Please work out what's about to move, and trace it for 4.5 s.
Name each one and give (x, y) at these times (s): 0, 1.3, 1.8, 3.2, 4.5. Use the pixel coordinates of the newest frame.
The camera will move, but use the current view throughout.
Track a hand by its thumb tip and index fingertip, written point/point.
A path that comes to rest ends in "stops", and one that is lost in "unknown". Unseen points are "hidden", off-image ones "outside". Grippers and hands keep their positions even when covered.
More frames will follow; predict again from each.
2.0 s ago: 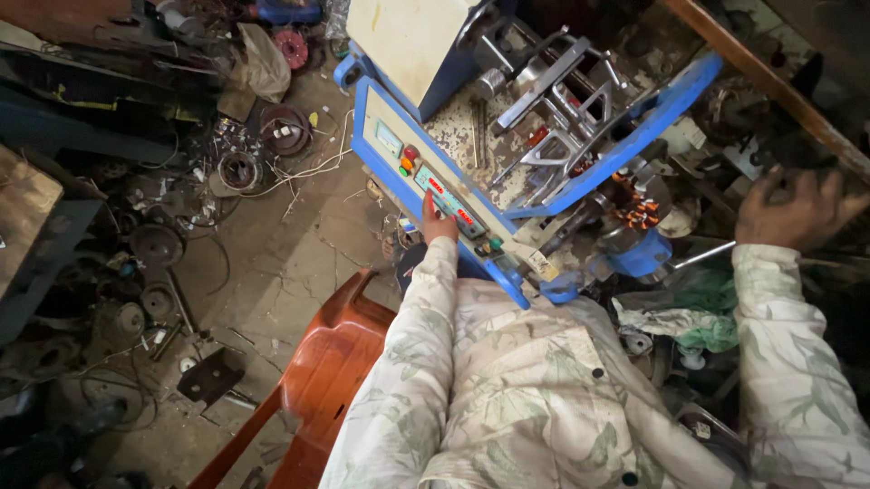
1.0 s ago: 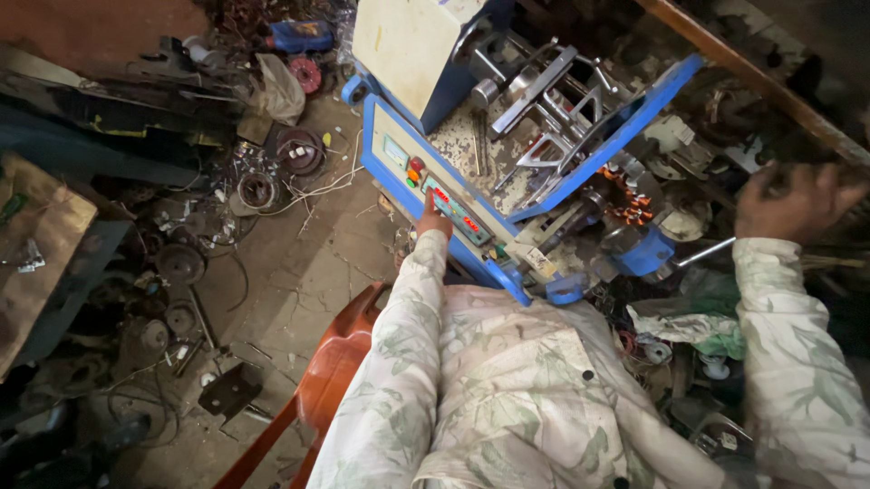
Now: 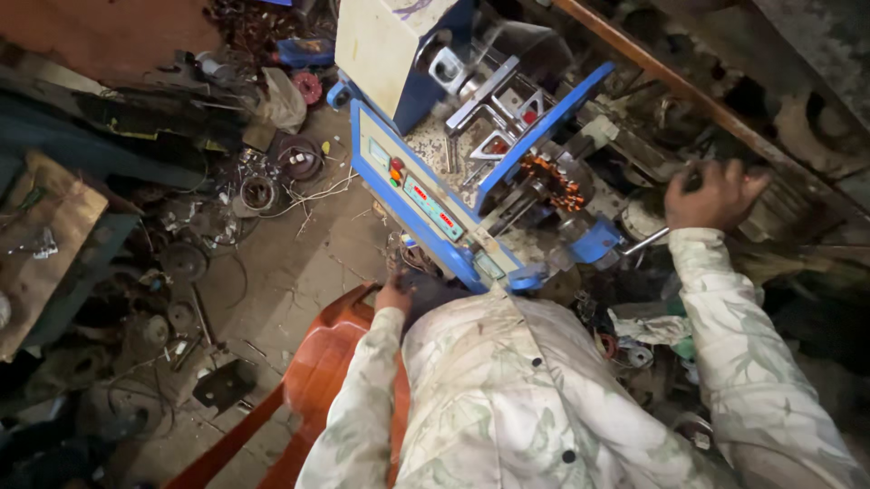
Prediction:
metal lever with red handle: (663, 234) (676, 225) stops
left hand: (415, 289)/(404, 274) (493, 249)/(473, 203) (495, 247)/(474, 202) (492, 254)/(473, 203) (432, 245)/(442, 227)
right hand: (697, 180)/(702, 176) (675, 182)/(704, 183) (678, 184)/(699, 191) (678, 178)/(694, 156) (710, 142)/(721, 147)

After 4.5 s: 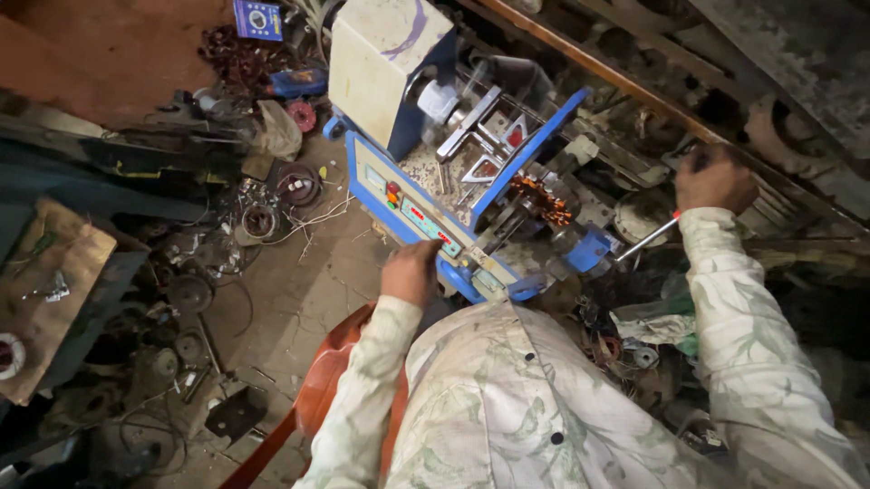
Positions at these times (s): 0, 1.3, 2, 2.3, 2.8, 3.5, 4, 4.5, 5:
left hand: (435, 260)/(444, 243) (545, 245)/(578, 201) (555, 241)/(557, 213) (556, 243)/(561, 208) (555, 241)/(563, 207) (555, 245)/(558, 216) (554, 249)/(560, 229) (560, 250)/(557, 231) (546, 247)/(562, 202)

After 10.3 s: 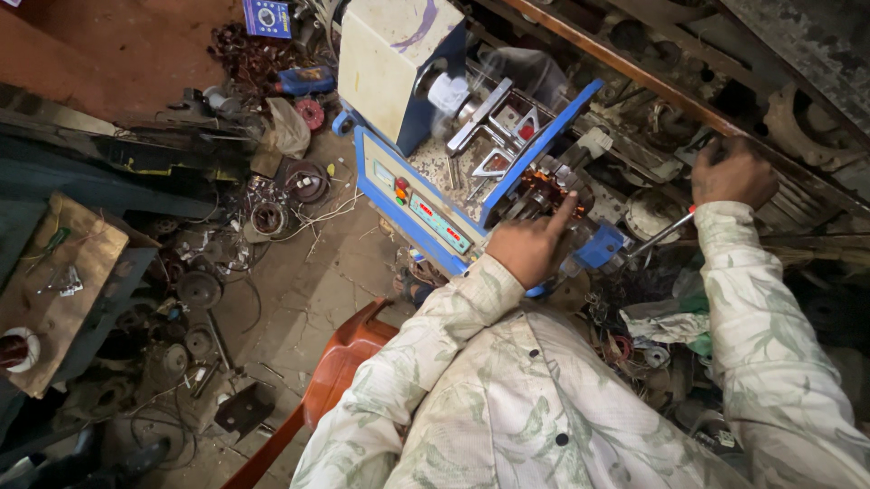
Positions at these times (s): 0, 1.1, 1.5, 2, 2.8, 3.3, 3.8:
metal lever with red handle: (682, 220) (683, 218) (685, 216) (677, 227) (669, 266) (700, 239) (700, 239)
chrome rotating winding arm: (449, 92) (449, 92) (449, 92) (449, 92) (449, 92) (449, 92) (476, 68)
left hand: (567, 239)/(572, 192) (456, 280)/(456, 278) (444, 257)/(447, 255) (509, 265)/(470, 225) (500, 248)/(480, 219) (487, 108)/(452, 55) (500, 97)/(488, 48)
right hand: (715, 147)/(723, 152) (705, 148)/(721, 151) (709, 149)/(715, 151) (715, 148)/(719, 150) (725, 138)/(727, 149) (629, 154)/(620, 138) (564, 171)/(558, 159)

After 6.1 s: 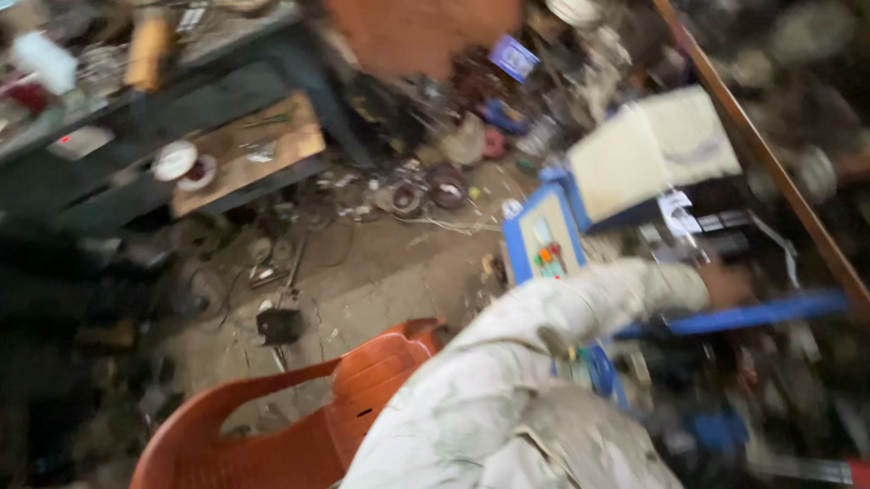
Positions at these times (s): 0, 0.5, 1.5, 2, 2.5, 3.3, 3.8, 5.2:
metal lever with red handle: (812, 470) outside outside stops
copper-wound fan stator: (727, 345) (727, 345) (737, 364) (739, 360) (732, 361) (742, 361) (748, 362) (750, 369)
chrome rotating winding arm: (678, 213) (683, 193) stops
left hand: (745, 305)/(755, 289) (721, 292)/(749, 281) (727, 297)/(764, 284) (745, 296)/(778, 280) (720, 357)/(744, 344) (737, 404)/(788, 376) (734, 404)/(793, 382) (758, 401)/(783, 370)
right hand: outside outside (781, 402)/(806, 383) (811, 362)/(805, 353) (831, 369)/(825, 355) (823, 381)/(816, 348) outside (804, 367)/(804, 369)

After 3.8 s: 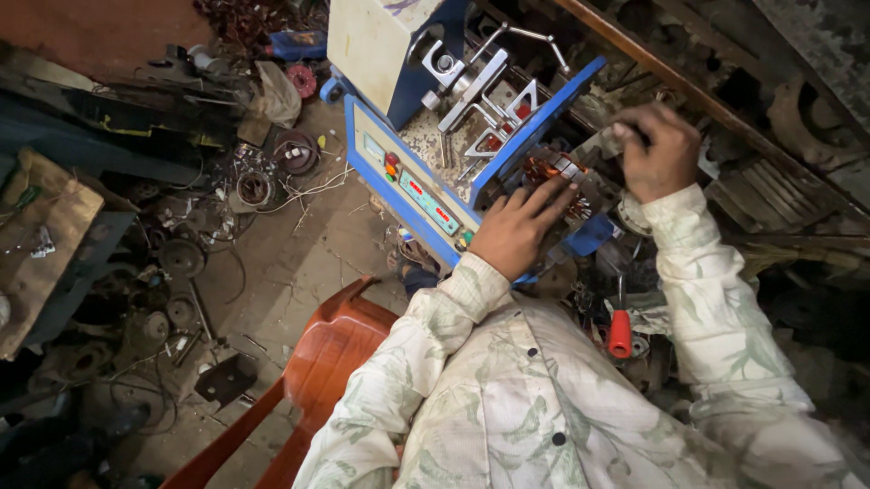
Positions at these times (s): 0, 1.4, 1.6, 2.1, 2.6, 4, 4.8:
left hand: (549, 230)/(573, 185) (559, 217)/(561, 181) (552, 220)/(563, 185) (544, 225)/(566, 187) (546, 224)/(566, 182) (533, 197)/(527, 165) (465, 150)/(465, 150)
right hand: (622, 130)/(617, 122) (582, 166)/(585, 167) (582, 165)/(584, 165) (587, 162)/(579, 156) (594, 163)/(586, 149) (560, 133)/(563, 139) (559, 126)/(571, 131)

